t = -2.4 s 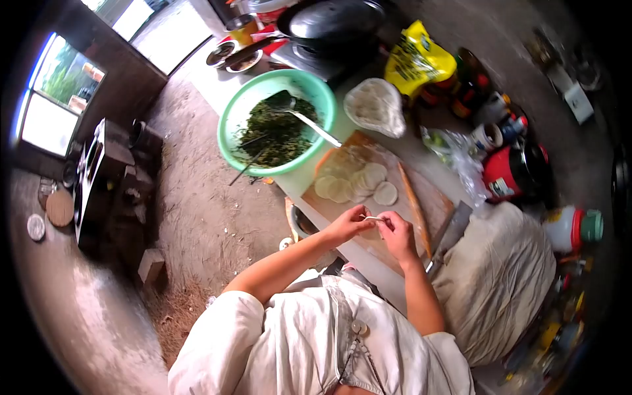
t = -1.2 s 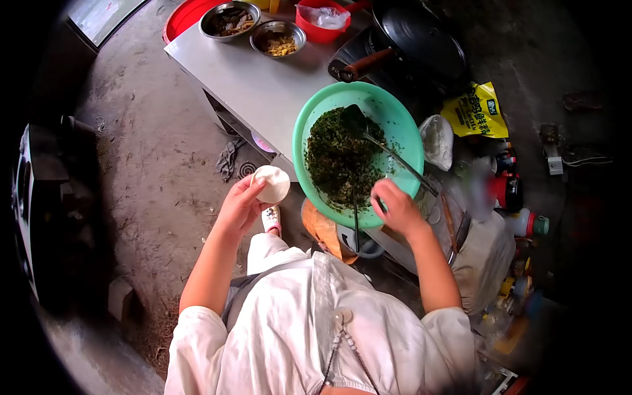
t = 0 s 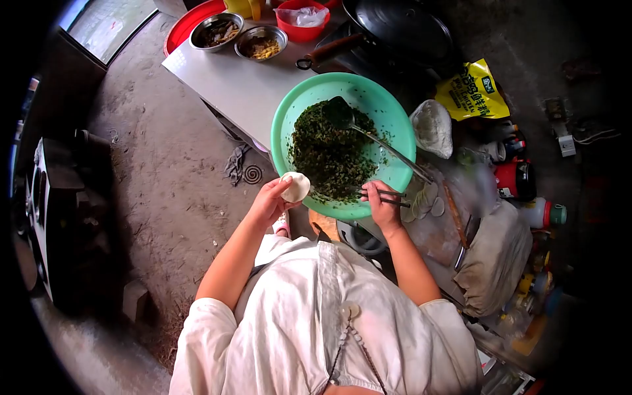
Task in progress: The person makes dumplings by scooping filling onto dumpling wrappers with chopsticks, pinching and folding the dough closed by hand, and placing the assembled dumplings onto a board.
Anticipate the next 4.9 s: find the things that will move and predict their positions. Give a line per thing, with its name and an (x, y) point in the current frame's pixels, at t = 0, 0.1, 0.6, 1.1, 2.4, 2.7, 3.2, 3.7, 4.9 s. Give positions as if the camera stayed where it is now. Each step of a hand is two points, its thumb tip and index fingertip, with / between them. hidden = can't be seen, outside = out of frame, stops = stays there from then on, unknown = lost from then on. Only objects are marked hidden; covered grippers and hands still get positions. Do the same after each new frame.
round white dumpling wrapper: (294, 187) (295, 187) (294, 186) (312, 180) (348, 179) (348, 188) (324, 189) (336, 194) (337, 194)
pair of dark chopsticks: (380, 197) (378, 199) (376, 206) (398, 199) (413, 188) (408, 193) (410, 194) (400, 196) (405, 194)
left hand: (290, 179)/(299, 178) (289, 178)/(298, 177) (289, 178)/(297, 175) (312, 182)/(316, 172) (329, 148)/(358, 165) (329, 153)/(361, 174) (306, 157)/(336, 174) (319, 161)/(349, 183) (316, 159)/(347, 180)
right hand: (370, 184)/(365, 188) (373, 187)/(367, 190) (392, 198)/(381, 202) (415, 194)/(404, 195) (446, 189)/(436, 190) (433, 188)/(421, 192) (439, 194)/(427, 196) (430, 188)/(415, 195) (446, 184)/(432, 190)

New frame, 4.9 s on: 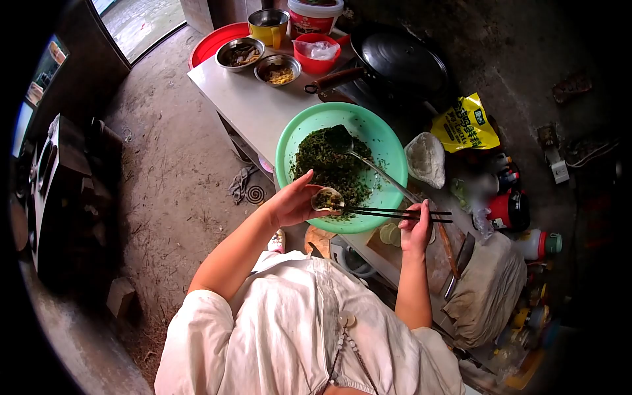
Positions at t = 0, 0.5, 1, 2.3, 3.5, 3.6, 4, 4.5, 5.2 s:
pair of dark chopsticks: (393, 213) (390, 210) (401, 210) (389, 209) (396, 207) (394, 206) (395, 205) (391, 209) (406, 211)
right hand: (430, 201)/(417, 207) (424, 197)/(412, 204) (431, 201)/(423, 207) (413, 200)/(405, 206) (429, 202)/(415, 206) (428, 201)/(413, 206) (431, 201)/(417, 205) (422, 204)/(414, 209) (440, 209)/(424, 213)

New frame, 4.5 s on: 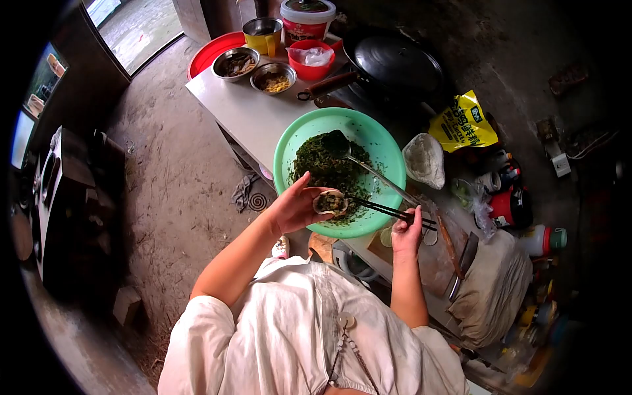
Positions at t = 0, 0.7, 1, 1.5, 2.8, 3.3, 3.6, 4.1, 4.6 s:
pair of dark chopsticks: (389, 211) (403, 213) (388, 210) (382, 210) (343, 256) stops
left hand: (309, 170)/(339, 191) (304, 170)/(333, 189) (307, 168)/(339, 189) (305, 169)/(334, 190) (336, 217)/(341, 190) (316, 195)/(329, 181) (325, 200)/(337, 184) (332, 205)/(343, 188) (330, 215)/(343, 197)
right hand: (420, 206)/(412, 211) (437, 210)/(422, 214) (417, 202)/(409, 208) (413, 203)/(402, 209) (343, 204)/(349, 199) (347, 209)/(350, 196) (351, 208)/(354, 200) (353, 216)/(364, 205) (351, 220)/(357, 211)

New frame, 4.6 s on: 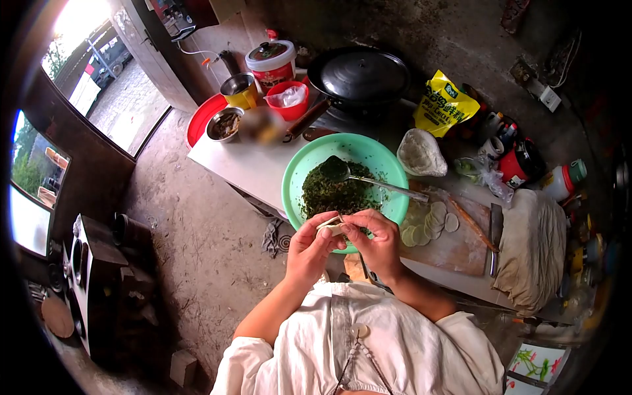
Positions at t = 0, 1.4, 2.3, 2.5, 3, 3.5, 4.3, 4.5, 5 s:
round white dumpling wrapper: (332, 226) (335, 239) (341, 238) (339, 237) (340, 235) (340, 232) (344, 246) (343, 245) (339, 240)
left hand: (325, 230)/(334, 212) (342, 251)/(341, 208) (347, 247)/(351, 232) (347, 246)/(352, 228) (348, 242)/(351, 222) (345, 237)/(347, 225) (347, 244)/(351, 238) (345, 243)/(351, 237) (341, 240)/(346, 226)
right hand: (344, 230)/(348, 220) (344, 239)/(345, 232) (347, 238)/(347, 230) (346, 241)/(344, 233) (344, 235)/(346, 229) (342, 234)/(343, 226) (345, 232)/(358, 229) stops

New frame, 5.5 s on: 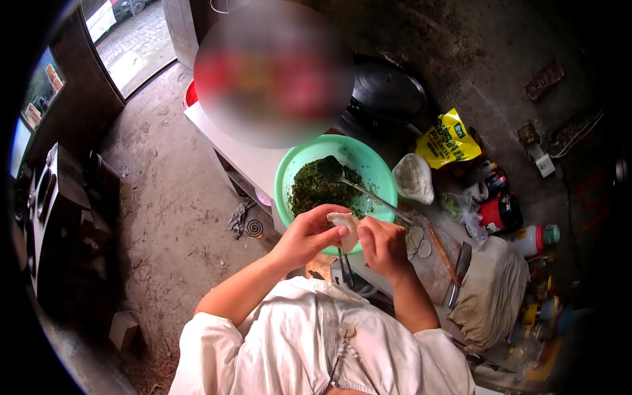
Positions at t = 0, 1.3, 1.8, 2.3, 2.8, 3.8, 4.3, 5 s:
round white dumpling wrapper: (345, 229) (343, 213) (344, 215) (345, 224) (347, 224) (346, 234) (349, 233) (363, 237)
left hand: (345, 231)/(351, 213) (343, 221)/(343, 199) (341, 221)/(339, 205) (342, 223)/(346, 207) (344, 223)/(347, 210) (343, 229)/(345, 226) (347, 239)/(350, 234) (370, 205)/(389, 221)
right hand: (358, 227)/(368, 234) (361, 221)/(365, 231) (364, 221)/(366, 231) (357, 226)/(363, 233) (358, 224)/(366, 231) (353, 222)/(363, 229) (349, 229)/(357, 225) (387, 240)/(389, 220)

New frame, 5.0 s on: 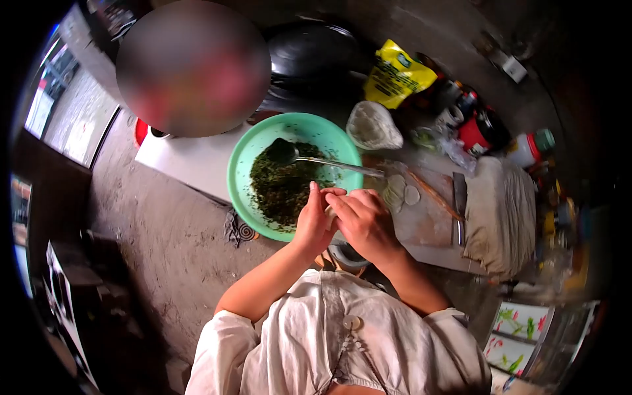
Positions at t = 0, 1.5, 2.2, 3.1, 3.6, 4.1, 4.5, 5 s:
round white dumpling wrapper: (331, 213) (433, 220) stops
pair of dark chopsticks: (324, 259) (324, 259) (309, 249) (331, 185) (320, 193) (327, 187) (333, 186) (318, 228)
round white dumpling wrapper: (411, 196) (361, 191) (236, 224) (253, 231) (253, 231) (243, 221) (277, 200) (283, 189)
left hand: (313, 183)/(341, 192) (315, 187)/(342, 194) (230, 217)/(239, 211) (246, 223)/(255, 221) (247, 227)/(254, 220) (238, 218)/(242, 211) (279, 205)/(279, 189) (275, 182)/(285, 179)
right hand: (341, 217)/(333, 196) (373, 190)/(369, 185) (296, 236)/(300, 233) (325, 175)/(323, 184) (320, 179)/(318, 189) (332, 174)/(327, 182) (342, 171)/(335, 181) (308, 237)/(311, 227)

